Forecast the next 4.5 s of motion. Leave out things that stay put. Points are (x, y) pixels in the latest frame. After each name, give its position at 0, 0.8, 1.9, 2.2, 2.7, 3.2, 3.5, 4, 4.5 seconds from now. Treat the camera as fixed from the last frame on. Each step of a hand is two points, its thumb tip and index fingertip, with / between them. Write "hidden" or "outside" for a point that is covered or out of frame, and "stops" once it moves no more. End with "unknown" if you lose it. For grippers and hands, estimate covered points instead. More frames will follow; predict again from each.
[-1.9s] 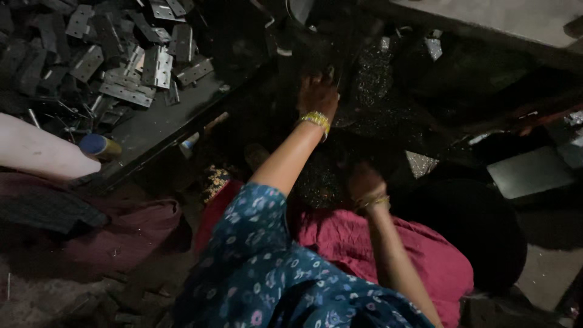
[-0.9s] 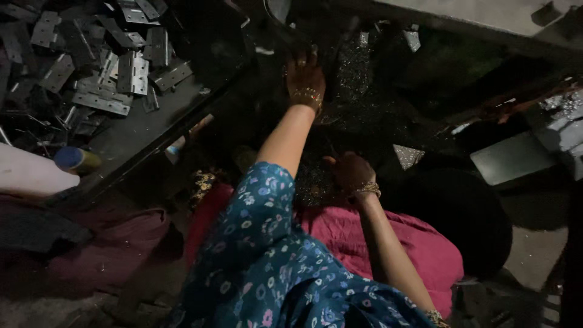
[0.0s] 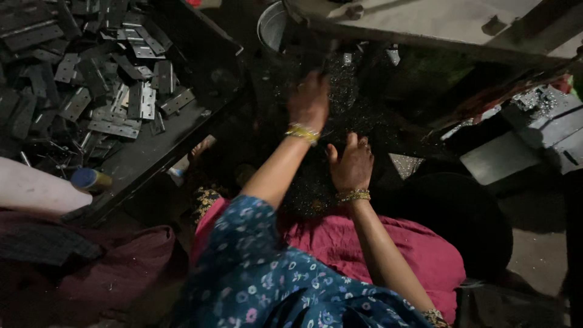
steel hinge with holes: (178, 101) (178, 101) (178, 101) (178, 101) (178, 101) (178, 101) (178, 101) (183, 105) (201, 93)
dark metal machine lever: (335, 160) (333, 178) (329, 180) (330, 180) (330, 180) (333, 175) (331, 183) (338, 163) (335, 171)
left hand: (319, 97)/(315, 88) (318, 107)/(308, 88) (312, 112)/(310, 102) (311, 104)/(308, 87) (307, 102)/(310, 91) (313, 96)/(315, 81) (310, 90)/(305, 74) (198, 95)/(183, 84) (205, 92)/(206, 93)
right hand: (330, 147)/(350, 136) (327, 179)/(339, 174) (323, 186)/(329, 185) (324, 184)/(334, 183) (320, 185)/(333, 185) (324, 181)/(334, 186) (322, 184)/(332, 185) (339, 148)/(358, 137) (331, 160)/(349, 155)

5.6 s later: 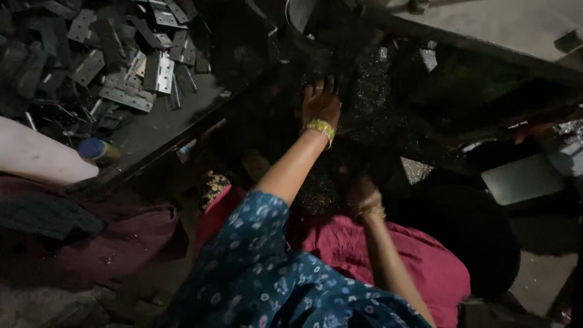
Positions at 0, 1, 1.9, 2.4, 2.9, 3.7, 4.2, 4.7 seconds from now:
dark metal machine lever: (351, 178) (347, 176) (347, 172) (353, 164) (363, 160) (347, 175) stops
left hand: (338, 103)/(338, 83) (335, 88)/(338, 69) (343, 77)/(344, 64) (346, 104)/(339, 84) (347, 91)/(341, 90) (342, 99)/(343, 75) (339, 88)/(340, 79) (342, 79)/(338, 63)
right hand: (339, 176)/(355, 177) (334, 180)/(351, 176) (337, 180)/(355, 173) (349, 157)/(375, 147) (362, 143)/(388, 137) (347, 179)/(358, 173) (347, 181)/(357, 173) (344, 178)/(357, 180)

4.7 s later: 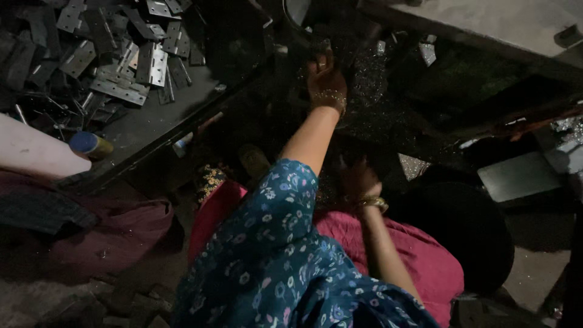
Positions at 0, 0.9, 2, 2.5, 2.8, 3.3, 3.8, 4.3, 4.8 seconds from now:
dark steel hinge: (177, 39) (180, 38) (325, 90) hidden hidden hidden hidden hidden hidden
left hand: (337, 73)/(333, 57) (188, 43)/(184, 34) (339, 104)/(335, 91) (340, 99)/(339, 73) (336, 85)/(341, 62) (331, 88)/(340, 65) (334, 93)/(337, 74) (334, 87)/(337, 73) (339, 77)/(341, 64)
right hand: (339, 173)/(352, 174) (357, 147)/(381, 136) (336, 161)/(354, 163) (333, 183)/(344, 185) (340, 174)/(348, 176) (338, 184)/(344, 184) (341, 173)/(346, 175) stops

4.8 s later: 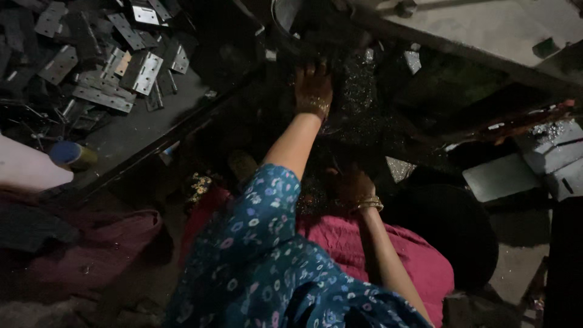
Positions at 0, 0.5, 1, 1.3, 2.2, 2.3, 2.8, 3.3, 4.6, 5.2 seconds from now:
dark metal machine lever: (337, 169) (332, 168) (327, 175) (326, 177) (328, 171) (329, 167) (332, 175) (332, 165) (337, 169) (333, 180)
left hand: (327, 82)/(329, 71) (330, 76)/(334, 59) (324, 79)/(326, 69) (321, 85)/(324, 76) (321, 112)/(319, 91) (325, 110)/(323, 86) (320, 102)/(322, 83) (322, 101)/(322, 86) (326, 82)/(326, 67) (326, 74)/(325, 52)
right hand: (330, 179)/(336, 180) (324, 173)/(332, 178) (320, 181)/(330, 183) (314, 190)/(325, 186) (322, 168)/(333, 175) (323, 164)/(338, 171) (323, 176)/(333, 179) (327, 174)/(334, 176) (332, 184)/(334, 176) (323, 189)/(329, 181)

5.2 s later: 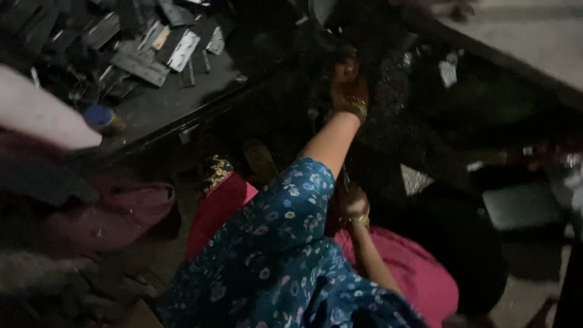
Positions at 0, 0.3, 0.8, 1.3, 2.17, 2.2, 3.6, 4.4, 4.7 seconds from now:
shiny steel hinge: (179, 49) (179, 49) (182, 44) (211, 49) (331, 147) (333, 144) hidden hidden hidden
dark metal machine lever: (347, 182) (353, 178) (356, 172) (335, 146) hidden hidden (353, 180) (350, 173) (343, 178)
left hand: (359, 74)/(361, 52) (314, 66)/(317, 62) (187, 50)/(185, 50) (221, 58)/(215, 43) (344, 130)/(348, 126) (344, 125)/(347, 120) (355, 104)/(358, 80) (347, 94)/(353, 81) (353, 86)/(365, 64)
right hand: (336, 190)/(343, 183) (341, 191)/(362, 172) (359, 167)/(373, 167) (333, 150)/(340, 136) (345, 158)/(357, 140) (348, 159)/(364, 142) (340, 182)/(353, 182) (339, 183)/(351, 179) (333, 188)/(345, 184)

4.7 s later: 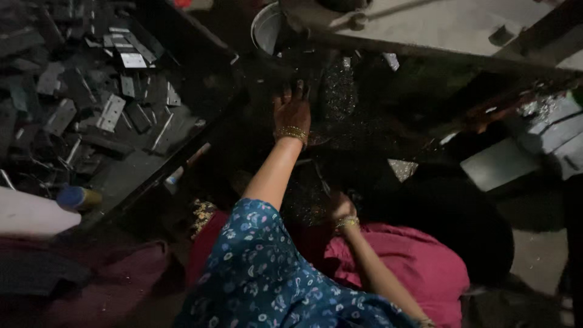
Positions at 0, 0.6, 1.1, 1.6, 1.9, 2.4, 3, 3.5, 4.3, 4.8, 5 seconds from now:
grey steel hinge: (169, 131) (169, 131) (169, 131) (169, 131) (169, 131) (169, 131) (169, 131) (169, 131) (169, 131) (188, 112) (286, 106)
dark metal machine lever: (326, 188) (321, 192) (325, 185) (330, 177) (333, 172) (328, 179) (328, 186) (328, 187) (335, 182) (339, 176) (338, 177)
left hand: (307, 100)/(312, 78) (302, 104)/(304, 87) (299, 119)/(302, 110) (289, 108)/(294, 89) (312, 116)/(304, 96) (311, 112)/(311, 87) (310, 109)/(309, 86) (310, 95)/(309, 74) (223, 108)/(223, 108) (204, 119)/(197, 108) (277, 104)/(273, 94)
right hand: (319, 200)/(330, 193) (316, 199)/(326, 191) (325, 157)/(341, 148) (328, 164)/(342, 162) (328, 169)/(345, 160) (329, 203)/(336, 188) (328, 192)/(334, 187) (324, 190)/(331, 188) (334, 182)/(350, 175) (333, 171)/(349, 166) (333, 174)/(349, 167)

